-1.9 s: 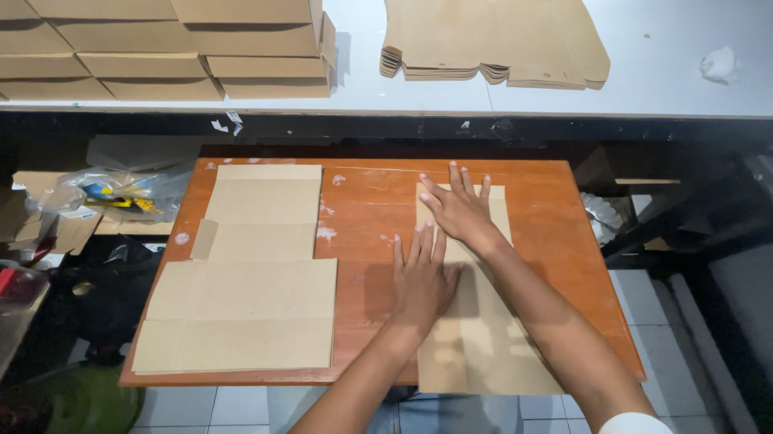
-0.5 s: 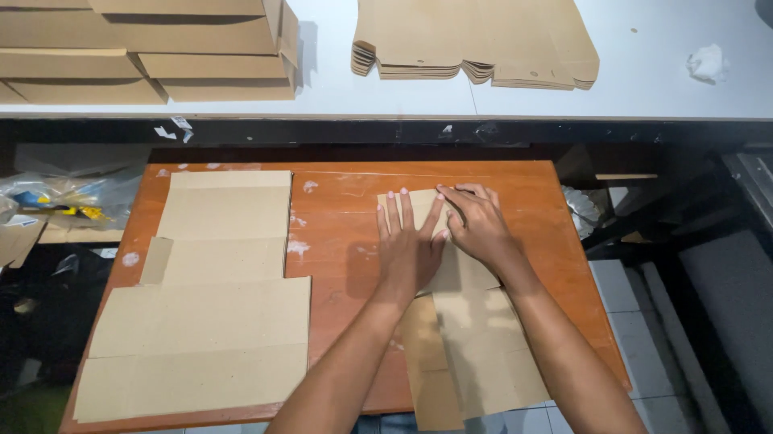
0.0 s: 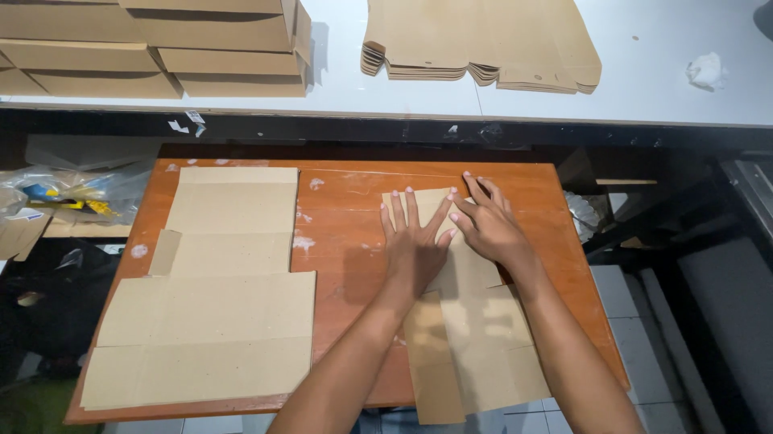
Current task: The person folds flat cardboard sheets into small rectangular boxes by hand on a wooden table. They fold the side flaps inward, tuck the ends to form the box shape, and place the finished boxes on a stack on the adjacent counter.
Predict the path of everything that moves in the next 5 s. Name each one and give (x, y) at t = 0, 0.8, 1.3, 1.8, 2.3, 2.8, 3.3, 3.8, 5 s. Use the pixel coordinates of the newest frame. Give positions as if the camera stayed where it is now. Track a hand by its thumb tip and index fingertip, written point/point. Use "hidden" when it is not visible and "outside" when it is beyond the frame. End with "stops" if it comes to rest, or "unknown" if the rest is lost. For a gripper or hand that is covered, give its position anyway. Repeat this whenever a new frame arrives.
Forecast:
brown cardboard box blank: (459, 293) (459, 294) (460, 293) (447, 293) (448, 294) (451, 297) (441, 299) (441, 299) (424, 284)
left hand: (456, 231)/(448, 199) (460, 230)/(456, 207) (456, 236)/(450, 209) (460, 237)/(448, 210) (462, 245)/(447, 209) (466, 245)/(450, 204) (465, 253)/(489, 248) (477, 295)/(488, 252) (461, 280)/(469, 246)
right hand: (452, 214)/(450, 199) (465, 228)/(460, 222) (460, 231)/(454, 214) (450, 294)/(460, 255) (464, 279)/(467, 255) (483, 333)/(498, 291) (468, 340)/(456, 335) (476, 343)/(477, 311) (481, 375)/(480, 339)

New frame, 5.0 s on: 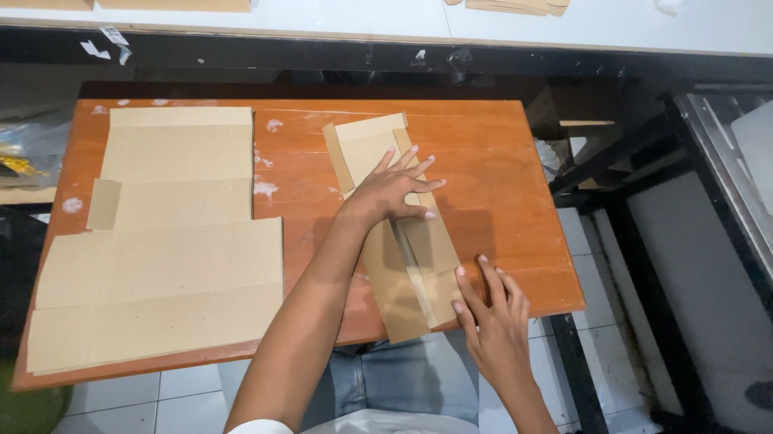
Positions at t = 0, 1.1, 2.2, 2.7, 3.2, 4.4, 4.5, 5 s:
brown cardboard box blank: (401, 224) (396, 233) (390, 230) (400, 228) (405, 243) (411, 260) (411, 259) (417, 271)
left hand: (437, 219)/(444, 186) (434, 339)/(421, 271) (361, 275)/(327, 209) (374, 258)/(339, 210) (364, 213)/(341, 167) (378, 227)/(352, 178) (379, 228)/(354, 180) (362, 228)/(367, 209)
right hand: (459, 305)/(458, 272) (456, 302)/(471, 216) (448, 245)/(409, 205) (449, 256)/(438, 190) (438, 231)/(463, 167) (442, 201)/(459, 159) (443, 198)/(457, 158) (466, 194)/(483, 174)

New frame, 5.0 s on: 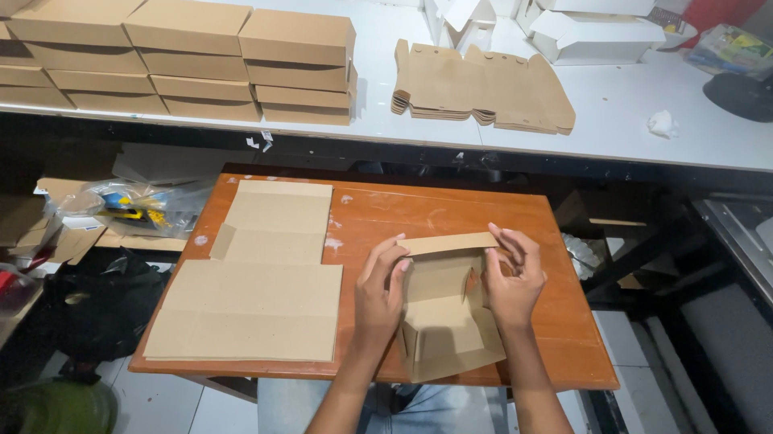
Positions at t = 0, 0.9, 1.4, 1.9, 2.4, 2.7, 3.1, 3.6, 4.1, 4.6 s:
brown cardboard box blank: (447, 304) (449, 308) (455, 321) (440, 322) (442, 314) (445, 318) (442, 320) (446, 334) (452, 346) (454, 352)
left hand: (407, 261)/(411, 248) (392, 273)/(408, 251) (403, 345)/(433, 328) (402, 354)/(415, 338) (405, 350)/(414, 330) (402, 350)/(412, 331) (415, 354)/(406, 317) (412, 352)/(411, 317) (406, 346)/(415, 318) (401, 338)/(416, 313)
right hand: (489, 249)/(503, 232) (483, 357)/(494, 311) (477, 336)/(504, 300) (491, 314)/(485, 296) (498, 310)/(487, 290) (494, 341)/(495, 301) (501, 344)/(492, 318) (502, 376)/(498, 350) (494, 404)/(495, 376) (485, 412)/(493, 386)

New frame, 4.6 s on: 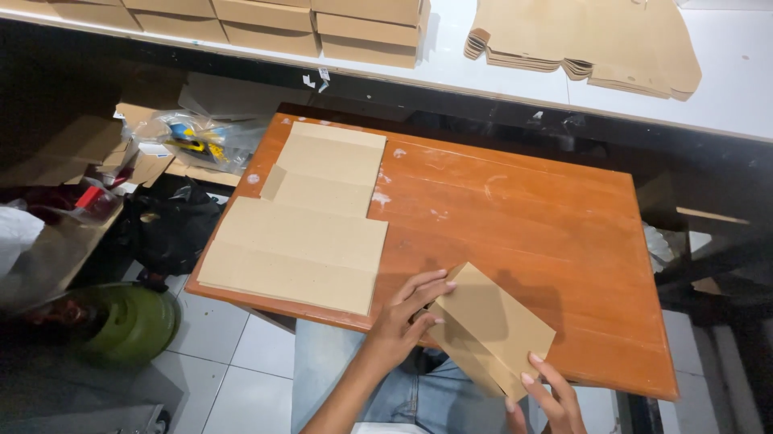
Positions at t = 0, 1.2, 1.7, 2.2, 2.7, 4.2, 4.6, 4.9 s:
brown cardboard box blank: (489, 332) (474, 288) (471, 293) (456, 294) (456, 292) (460, 284) (460, 279) (458, 275)
left hand: (434, 308)/(454, 286) (414, 279)/(438, 259) (412, 275)/(437, 259) (397, 286)/(422, 273) (403, 322)/(419, 289) (440, 315)/(427, 282) (408, 303)/(420, 285) (412, 307)/(424, 243)
right hand: (512, 396)/(526, 373) (515, 342)/(522, 324) (514, 341)/(522, 324) (500, 338)/(503, 321) (503, 341)/(504, 320) (497, 340)/(496, 327) (496, 336)/(507, 315) (499, 325)/(518, 251)

